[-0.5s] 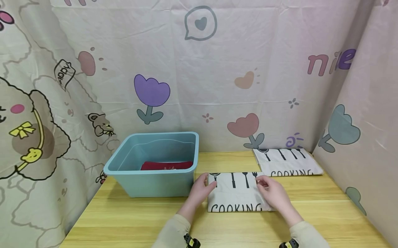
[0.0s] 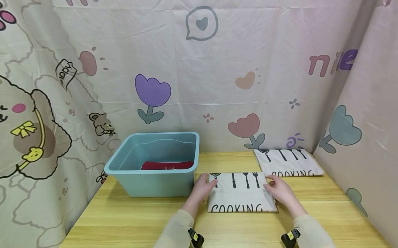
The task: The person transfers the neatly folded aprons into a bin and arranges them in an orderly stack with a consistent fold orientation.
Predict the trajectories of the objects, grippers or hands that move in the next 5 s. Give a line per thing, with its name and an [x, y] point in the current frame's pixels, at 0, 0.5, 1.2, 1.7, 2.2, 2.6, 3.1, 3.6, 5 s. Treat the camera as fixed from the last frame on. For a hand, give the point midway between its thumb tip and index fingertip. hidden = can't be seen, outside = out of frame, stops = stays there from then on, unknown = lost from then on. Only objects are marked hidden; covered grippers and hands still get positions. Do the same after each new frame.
folded white apron with cutlery print: [241, 192] [240, 191] [241, 192] [241, 192] [244, 189] [250, 186] [255, 181] [254, 174] [226, 155]
left hand: [208, 178] [206, 177] [208, 180] [207, 182] [209, 181] [212, 177] [215, 170] [213, 162] [182, 142]
right hand: [264, 182] [265, 183] [265, 184] [266, 184] [270, 180] [274, 175] [283, 168] [285, 161] [259, 144]

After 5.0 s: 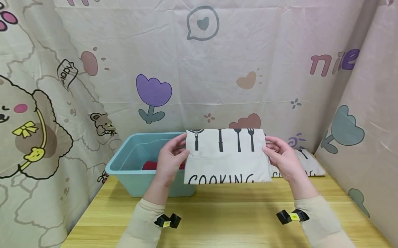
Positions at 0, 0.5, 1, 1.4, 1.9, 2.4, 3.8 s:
folded white apron with cutlery print: [227, 156] [211, 152] [198, 148] [186, 146] [174, 144] [165, 144] [158, 148]
left hand: [183, 142] [169, 139] [156, 136] [145, 134] [134, 131] [127, 132] [121, 135]
right hand: [260, 144] [245, 141] [231, 139] [218, 136] [205, 134] [195, 134] [188, 137]

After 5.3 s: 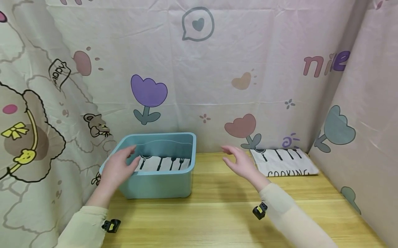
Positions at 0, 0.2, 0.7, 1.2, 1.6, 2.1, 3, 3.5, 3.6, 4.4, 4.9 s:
folded white apron with cutlery print: [284, 162] [284, 162] [284, 162] [284, 162] [284, 162] [284, 163] [275, 170] [268, 174] [266, 176] [254, 185] [247, 190]
left hand: [131, 152] [133, 154] [138, 159] [143, 163] [149, 166] [160, 169] [183, 171] [202, 175] [205, 176] [210, 176] [207, 179]
right hand: [219, 154] [225, 156] [241, 160] [255, 166] [261, 172] [260, 174] [251, 184] [244, 189] [242, 190] [229, 202] [220, 206]

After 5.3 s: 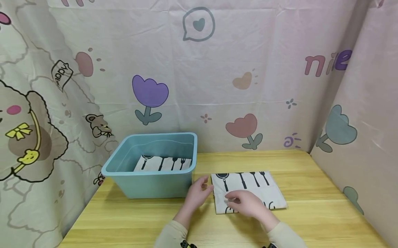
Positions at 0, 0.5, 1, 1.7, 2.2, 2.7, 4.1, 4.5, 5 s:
folded white apron with cutlery print: [248, 191] [248, 191] [248, 191] [248, 191] [248, 192] [248, 191] [254, 175] [251, 168] [241, 159]
left hand: [207, 182] [208, 184] [207, 184] [208, 185] [208, 184] [212, 185] [213, 167] [209, 159] [198, 148]
right hand: [223, 203] [246, 186] [263, 180] [273, 181] [272, 180] [273, 181] [280, 164] [281, 158] [274, 149]

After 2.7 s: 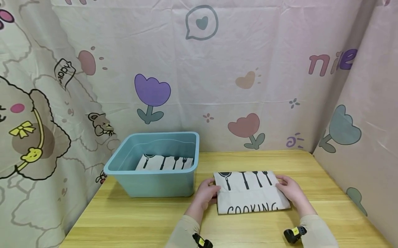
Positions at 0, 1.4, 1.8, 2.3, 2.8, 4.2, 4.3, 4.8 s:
folded white apron with cutlery print: [250, 192] [256, 175] [253, 168] [243, 159] [228, 152] [182, 147] [180, 146] [168, 146]
left hand: [214, 185] [215, 166] [211, 158] [200, 147] [184, 141] [140, 138] [138, 138] [128, 138]
right hand: [275, 181] [283, 164] [284, 158] [277, 149] [262, 142] [216, 135] [213, 135] [200, 135]

